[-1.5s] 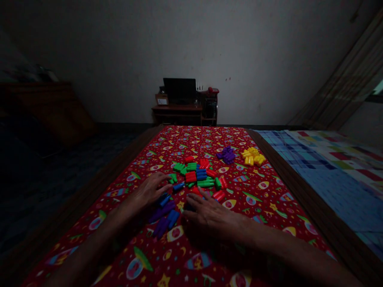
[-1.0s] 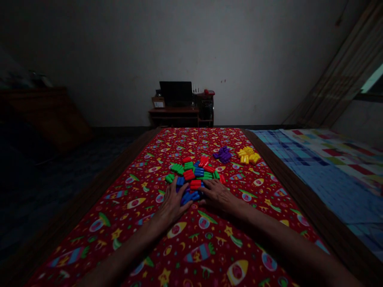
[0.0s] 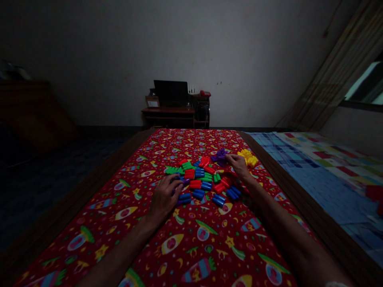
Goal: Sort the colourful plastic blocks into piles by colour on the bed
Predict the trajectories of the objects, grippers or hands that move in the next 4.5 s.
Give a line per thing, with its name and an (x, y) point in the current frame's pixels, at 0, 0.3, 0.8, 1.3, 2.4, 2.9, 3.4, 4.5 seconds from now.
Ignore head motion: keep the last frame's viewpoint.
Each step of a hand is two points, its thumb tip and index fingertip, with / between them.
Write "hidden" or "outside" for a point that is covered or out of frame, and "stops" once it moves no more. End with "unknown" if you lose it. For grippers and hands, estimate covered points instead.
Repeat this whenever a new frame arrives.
purple plastic block: hidden hidden hidden hidden (205, 158) (220, 153) hidden hidden
purple plastic block: (184, 183) (184, 182) (186, 188) (189, 195) (190, 194) (187, 185) (192, 186) (225, 155)
left hand: (181, 185)/(183, 183) (191, 201)/(188, 198) (189, 185)/(190, 182) (191, 188)/(190, 185) (191, 187)/(191, 181) (191, 188)/(188, 180) (189, 187)/(188, 184) (155, 177)/(160, 175)
right hand: (225, 154)/(226, 162) (228, 149)/(227, 153) (210, 162)/(206, 164) (205, 165)/(202, 168) (207, 162)/(205, 164) (222, 155)/(221, 157) (196, 189)/(193, 190) (231, 153)/(231, 156)

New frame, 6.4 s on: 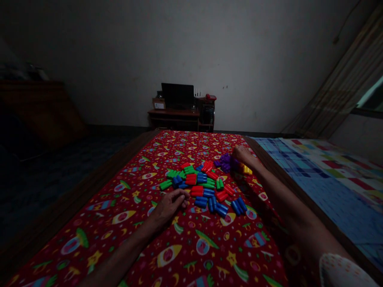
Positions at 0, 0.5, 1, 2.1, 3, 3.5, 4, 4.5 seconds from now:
red plastic block: (191, 179) (191, 179) (191, 179) (191, 179) (191, 179) (191, 179) (191, 179) (182, 203)
blue plastic block: (239, 206) (239, 206) (239, 206) (239, 206) (239, 206) (235, 206) (223, 206) hidden
heap of mixed plastic blocks: (200, 187) (200, 187) (200, 187) (200, 187) (200, 187) (200, 187) (195, 186) (189, 205)
left hand: (187, 195)/(189, 198) (187, 197)/(189, 200) (188, 198)/(190, 201) (187, 198)/(191, 202) (188, 199)/(191, 203) (163, 176)/(166, 167) unknown
right hand: (233, 154)/(235, 153) (238, 158)/(236, 155) (233, 151)/(233, 152) (231, 154)/(232, 153) (230, 146)/(232, 153) (231, 199)/(227, 183) (207, 161)/(201, 160) (193, 179)/(188, 176)

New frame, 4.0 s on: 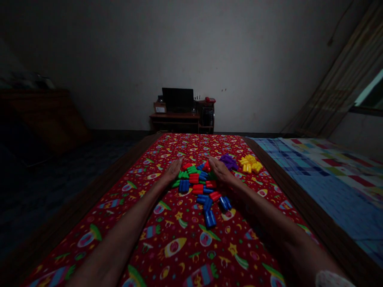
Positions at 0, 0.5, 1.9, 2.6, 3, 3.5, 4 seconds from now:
red plastic block: (194, 179) (186, 202) hidden hidden hidden hidden hidden
red plastic block: hidden hidden (215, 191) (259, 183) (262, 185) (267, 188) hidden
red plastic block: hidden hidden (204, 172) (204, 172) (204, 172) (203, 174) (257, 186)
heap of mixed plastic blocks: (198, 186) (193, 203) (190, 198) (191, 199) (185, 200) stops
right hand: (209, 161)/(203, 161) (196, 178)/(191, 176) (210, 185)/(206, 176) (256, 178)/(253, 179) (259, 172)/(256, 171) (204, 179)/(200, 179) (261, 189)/(253, 184)

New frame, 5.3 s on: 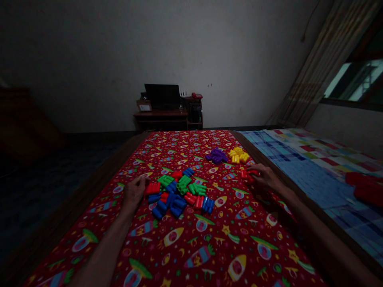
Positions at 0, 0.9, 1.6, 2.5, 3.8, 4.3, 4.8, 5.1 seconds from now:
red plastic block: (177, 175) hidden (247, 169) hidden hidden hidden hidden hidden
red plastic block: (153, 188) (153, 188) (153, 188) (151, 190) (153, 176) (205, 189) (234, 186) (254, 181)
red plastic block: (199, 203) (199, 203) (199, 203) (199, 203) (199, 203) (199, 203) (204, 202) (207, 202)
left hand: (145, 178)/(150, 181) (145, 178)/(150, 181) (145, 178)/(150, 181) (145, 178)/(151, 181) (156, 173)/(153, 170) (202, 190)/(203, 187) (202, 202)/(205, 197) (201, 206)/(203, 203)
right hand: (251, 174)/(246, 173) (210, 165)/(207, 164) (239, 169)/(235, 169) (179, 179)/(180, 178) (256, 167)/(252, 168) (212, 194)/(209, 196) (239, 187)/(236, 188) (259, 179)/(259, 180)

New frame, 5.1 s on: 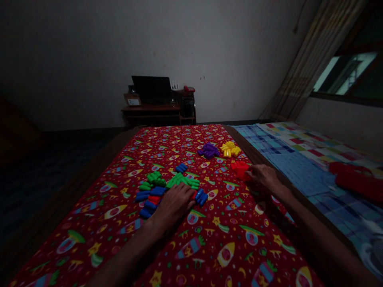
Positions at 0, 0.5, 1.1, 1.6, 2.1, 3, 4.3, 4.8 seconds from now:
red plastic block: (198, 196) (203, 195) (247, 167) hidden hidden hidden hidden hidden
red plastic block: hidden hidden hidden (200, 188) (251, 174) hidden hidden hidden
red plastic block: (154, 200) (154, 200) (154, 200) (154, 200) (154, 198) (153, 195) (242, 165) hidden
left hand: (193, 201)/(195, 198) (201, 195)/(202, 194) (185, 193)/(186, 197) (198, 187)/(201, 186) (158, 197)/(160, 190) (186, 199)/(188, 195) (187, 189)/(191, 185) (186, 191)/(191, 190)
right hand: (249, 172)/(250, 173) (204, 203)/(198, 198) (245, 163)/(243, 163) (202, 193)/(198, 191) (249, 169)/(250, 169) (195, 197)/(189, 188) (238, 167)/(234, 162) (241, 184)/(242, 164)

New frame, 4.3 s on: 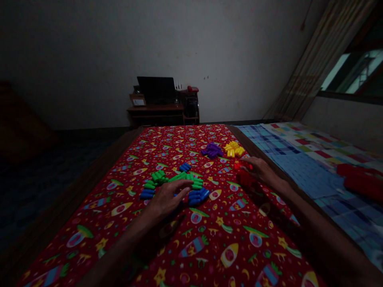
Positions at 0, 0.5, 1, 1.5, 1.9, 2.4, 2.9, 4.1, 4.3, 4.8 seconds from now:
green plastic block: hidden hidden hidden hidden hidden hidden hidden (205, 165) (212, 169) (214, 170)
green plastic block: hidden hidden hidden hidden hidden hidden hidden (181, 192) (179, 191) (183, 181)
heap of mixed plastic blocks: (177, 184) (177, 184) (177, 184) (172, 192) (160, 203) (158, 210) (166, 214) stops
left hand: (191, 188)/(194, 185) (189, 191)/(194, 190) (183, 186)/(186, 185) (153, 175)/(157, 169) (155, 175)/(161, 170) (164, 181)/(170, 179) (159, 178)/(164, 172) (179, 187)/(180, 182) (180, 191)/(181, 182) (183, 180)/(181, 172)
right hand: (242, 167)/(238, 162) (245, 185)/(246, 164) (242, 178)/(243, 163) (194, 185)/(193, 171) (178, 167)/(176, 161) (182, 185)/(177, 179) (165, 192)/(161, 180) (206, 165)/(203, 162) (217, 166)/(214, 170) (187, 181)/(180, 177)

